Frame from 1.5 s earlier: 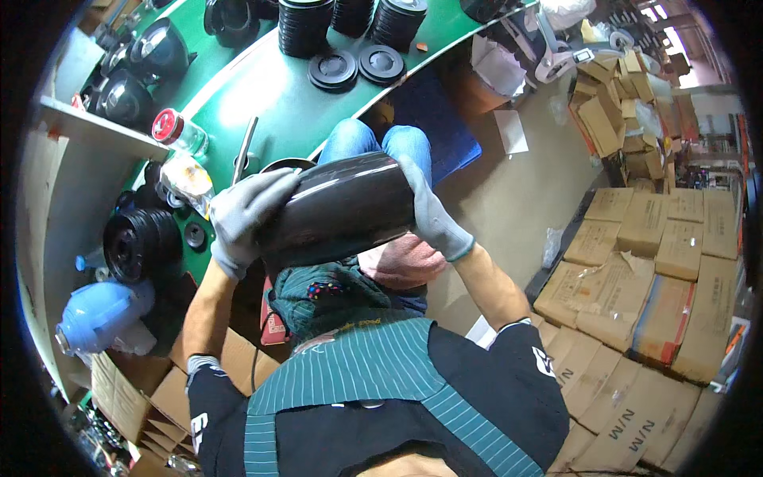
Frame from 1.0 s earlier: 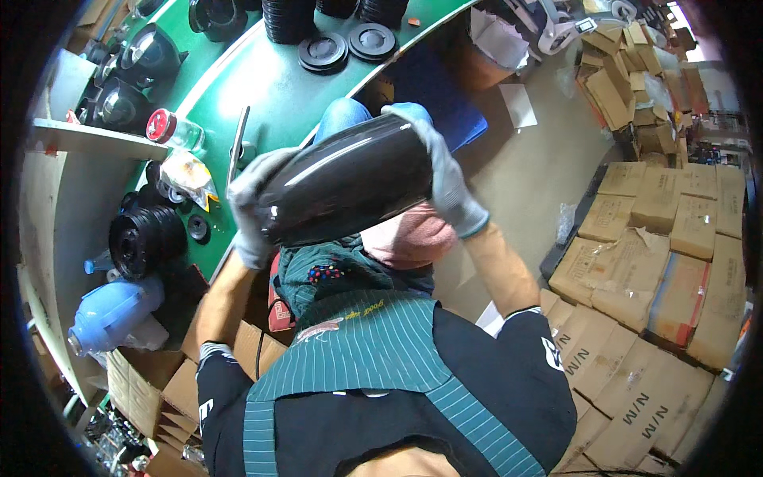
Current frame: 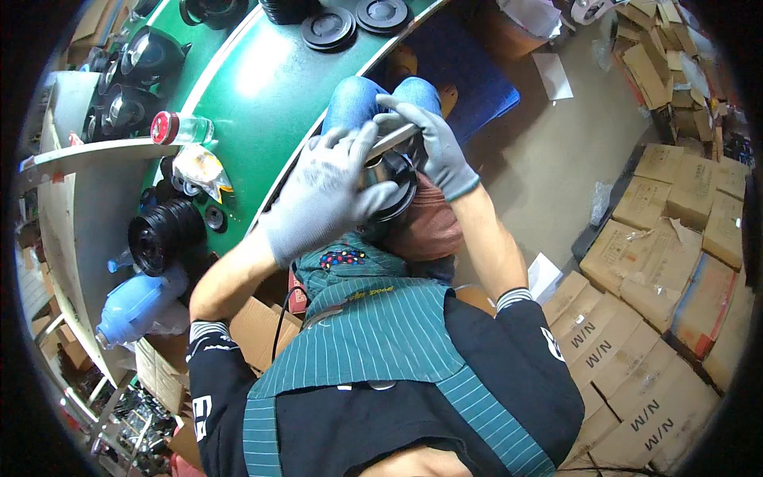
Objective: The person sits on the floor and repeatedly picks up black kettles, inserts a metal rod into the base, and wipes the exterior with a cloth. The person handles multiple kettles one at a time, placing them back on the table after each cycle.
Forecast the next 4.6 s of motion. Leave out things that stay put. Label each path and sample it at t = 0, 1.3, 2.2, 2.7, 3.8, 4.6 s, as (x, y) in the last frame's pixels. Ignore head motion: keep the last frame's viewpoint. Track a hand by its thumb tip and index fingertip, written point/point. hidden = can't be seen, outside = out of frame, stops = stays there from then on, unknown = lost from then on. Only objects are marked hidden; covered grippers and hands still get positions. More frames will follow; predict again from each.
black kettle: (386, 197) (386, 197) (386, 197) (368, 213) (219, 5) outside
black kettle: (215, 11) (215, 11) (215, 11) (215, 11) (215, 11) (151, 31)
metal T-handle wrench: (384, 153) (363, 156) (352, 141) (259, 125) (243, 122) (243, 122)
left hand: (388, 190)/(369, 123) (382, 81)/(406, 86) (354, 68)/(381, 71) (264, 141)/(244, 127) (228, 23)/(211, 6) (168, 52)/(160, 39)
right hand: (407, 112)/(383, 100) (404, 252)/(415, 238) (372, 215)/(354, 173) (383, 259)/(379, 182) (393, 90)/(353, 105) (365, 102)/(339, 116)

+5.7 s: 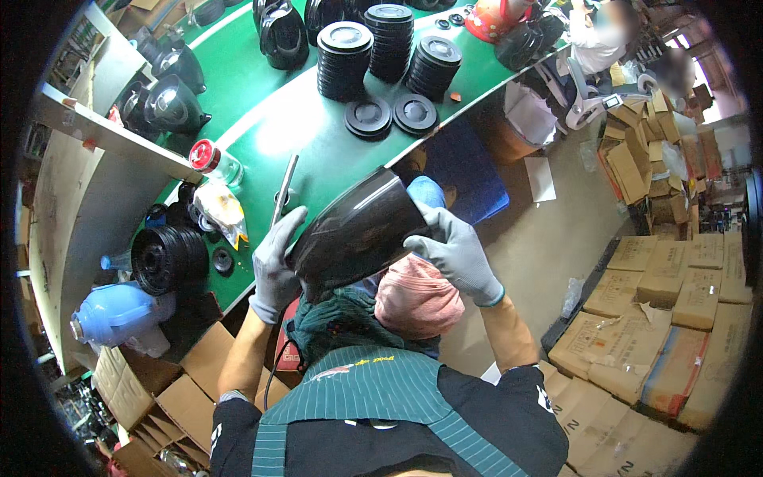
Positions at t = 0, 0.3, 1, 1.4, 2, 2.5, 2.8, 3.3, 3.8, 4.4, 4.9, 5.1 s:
black kettle: (355, 233) (332, 217) (306, 229) (328, 251) (350, 266) (354, 262) (361, 249) (349, 271) (341, 248) (346, 271) (344, 270) (353, 264)
round black base cap: (368, 118) (368, 118) (355, 144) (379, 231) (415, 263) (413, 260) (432, 240) (412, 275) (419, 239) (421, 267) (412, 280) (438, 257)
left hand: (314, 246)/(303, 211) (290, 217)/(284, 191) (311, 259)/(308, 233) (312, 278)/(319, 243) (320, 288)/(330, 254) (322, 283)/(335, 252) (307, 252)/(313, 235) (336, 284)/(353, 259) (295, 239)/(298, 215) (310, 258)/(314, 235) (299, 267)/(304, 243) (301, 254)/(306, 224)
right hand: (404, 242)/(408, 228) (380, 228)/(368, 210) (352, 190)/(352, 117) (382, 296)/(367, 208) (402, 325)/(414, 246) (407, 321)/(409, 248) (437, 237)/(436, 197) (400, 336)/(403, 247) (429, 280)/(430, 211) (424, 286)/(419, 206) (413, 334)/(415, 229) (442, 259)/(427, 211)

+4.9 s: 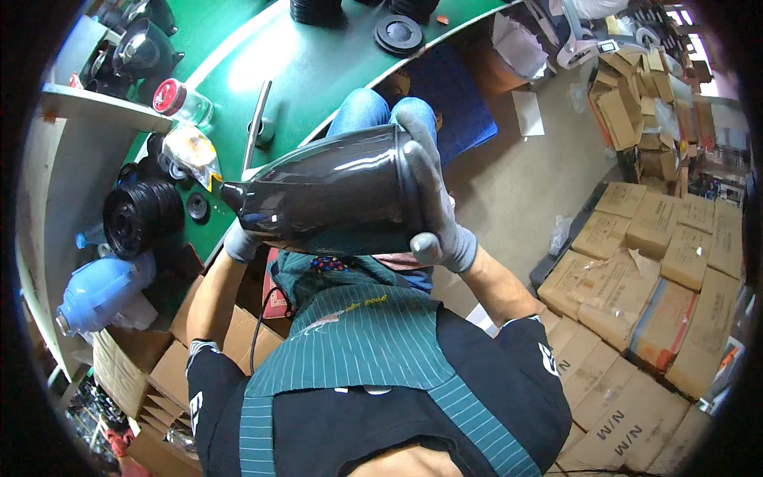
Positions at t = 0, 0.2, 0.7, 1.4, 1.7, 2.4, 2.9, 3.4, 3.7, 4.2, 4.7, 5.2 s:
black kettle: (328, 193) (335, 183) (387, 183) (409, 185) (397, 186) (378, 194) (366, 217) (366, 217) (366, 217) (366, 217) (366, 217) (368, 201)
metal T-handle wrench: (256, 128) (256, 128) (256, 128) (256, 128) (256, 128) (261, 114) (394, 161) (391, 173) (381, 170) (385, 172) (367, 161) (247, 114)
round black base cap: (411, 188) (438, 168) (450, 139) (460, 150) (433, 134) (388, 166) (399, 190) (394, 199) (379, 192) (363, 183) (360, 178) (371, 171)
left hand: (279, 200)/(282, 172) (279, 180)/(282, 146) (338, 204)/(359, 183) (357, 212)/(359, 178) (363, 216)/(350, 169) (266, 131)/(252, 110) (379, 184)/(395, 131) (399, 157)/(375, 99) (372, 92)/(395, 92) (472, 117)/(479, 158) (355, 88)/(357, 119) (251, 131)/(248, 147)
right hand: (413, 258)/(410, 133) (441, 170)/(420, 121) (465, 155)/(428, 143) (470, 144)/(447, 125) (454, 148)/(438, 135) (385, 201)/(422, 142) (447, 123)/(419, 107) (427, 131)/(401, 130) (439, 234)/(430, 233) (327, 266)/(336, 250) (486, 151)/(454, 122) (384, 217)/(389, 169)

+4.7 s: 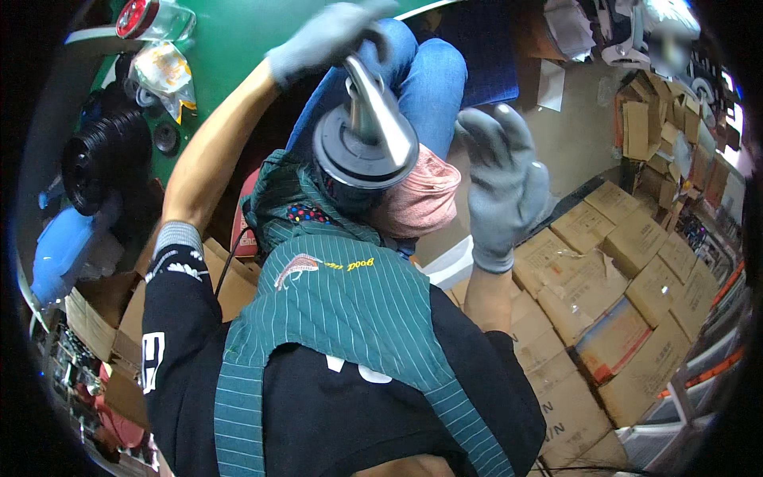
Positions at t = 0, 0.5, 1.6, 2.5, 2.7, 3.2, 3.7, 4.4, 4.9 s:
black kettle: hidden hidden hidden hidden hidden (368, 94) (317, 86) (296, 87) (303, 137)
metal T-handle wrench: (374, 110) (236, 29) (234, 36) stops
round black base cap: (365, 145) (381, 140) hidden hidden hidden hidden hidden hidden hidden
round black base cap: outside outside outside outside outside outside outside outside (386, 139)
left hand: (382, 21)/(374, 55) (237, 49)/(232, 66) unknown
right hand: (533, 170)/(501, 108) (382, 190)/(402, 133) (417, 45)/(370, 48) (382, 9)/outside unknown

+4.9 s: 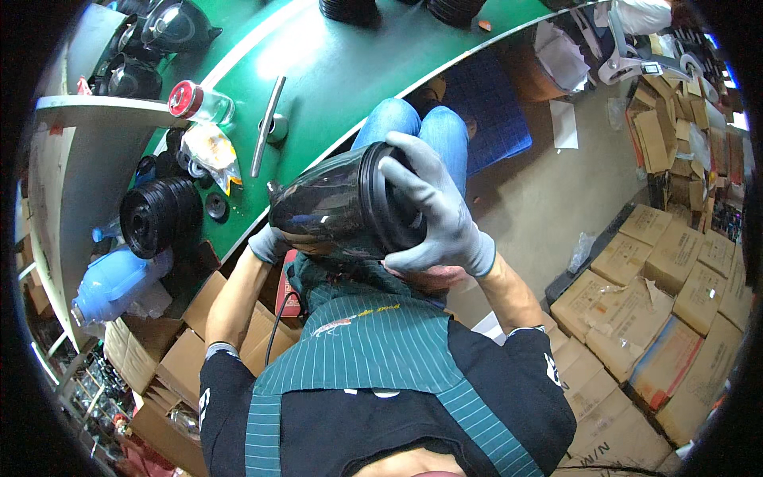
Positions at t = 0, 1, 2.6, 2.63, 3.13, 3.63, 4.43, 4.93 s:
black kettle: (336, 209) (352, 221) (388, 235) stops
metal T-handle wrench: (269, 126) (269, 126) (270, 109) (275, 106) (408, 178) (376, 183) (404, 218) (418, 210)
round black base cap: (391, 200) (432, 207) (391, 213) (394, 213) (386, 215) (405, 226) (398, 235) (402, 232)
left hand: (316, 212)/(330, 195) (298, 216)/(299, 183) (281, 129)/(264, 111) (279, 126)/(262, 108) (384, 168)/(388, 144) (416, 245)/(388, 183) (387, 148)/(393, 134) (436, 162)/(438, 162)
right hand: (383, 262)/(376, 163) (427, 170)/(400, 160) (389, 205)/(388, 158) (404, 198)/(398, 154) (485, 163)/(439, 128) (351, 150)/(327, 140) (453, 256)/(433, 256) (438, 302)/(424, 289)

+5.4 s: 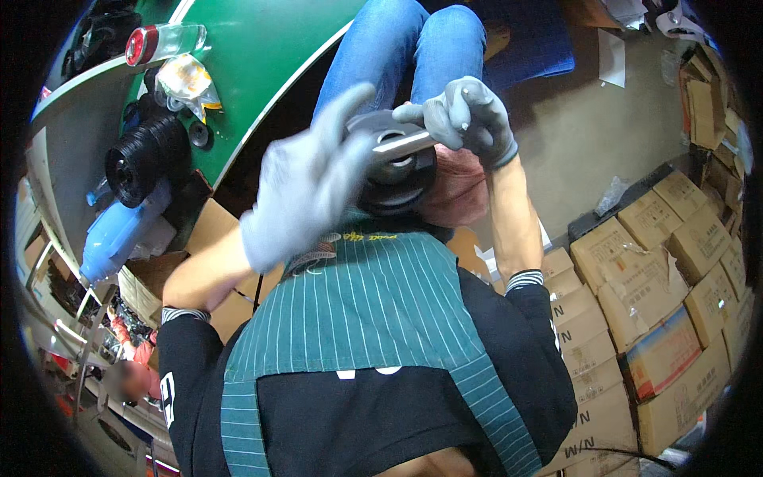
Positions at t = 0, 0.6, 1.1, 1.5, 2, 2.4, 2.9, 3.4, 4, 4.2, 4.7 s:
black kettle: (393, 179) (393, 179) (393, 179) (363, 149) (413, 143) (410, 160) (385, 166) stops
metal T-handle wrench: (396, 151) (388, 130) (399, 105) (352, 42) (389, 67) (405, 87) (411, 105) (382, 88) (356, 119) (378, 127) (379, 136)
round black base cap: (395, 171) (376, 158) (371, 135) (364, 127) (424, 115) (412, 138) (444, 150) (421, 138) (382, 151) (394, 159) (385, 161)
left hand: (370, 149)/(371, 93) (425, 40)/(416, 93) (471, 55)/(435, 85) (325, 71)/(349, 48) (369, 101)/(378, 89) (379, 107)/(376, 74) (420, 153)/(403, 47) (405, 146)/(410, 42) (327, 112)/(327, 108) (348, 117)/(353, 114) (346, 107)/(347, 113)
right hand: (471, 103)/(458, 134) (404, 246)/(417, 232) (356, 222)/(371, 209) (354, 181)/(413, 89) (459, 97)/(430, 72) (489, 111)/(455, 70) (429, 30)/(402, 16) (375, 23)/(342, 11) (398, 45)/(366, 37) (434, 55)/(402, 49) (485, 93)/(463, 116)

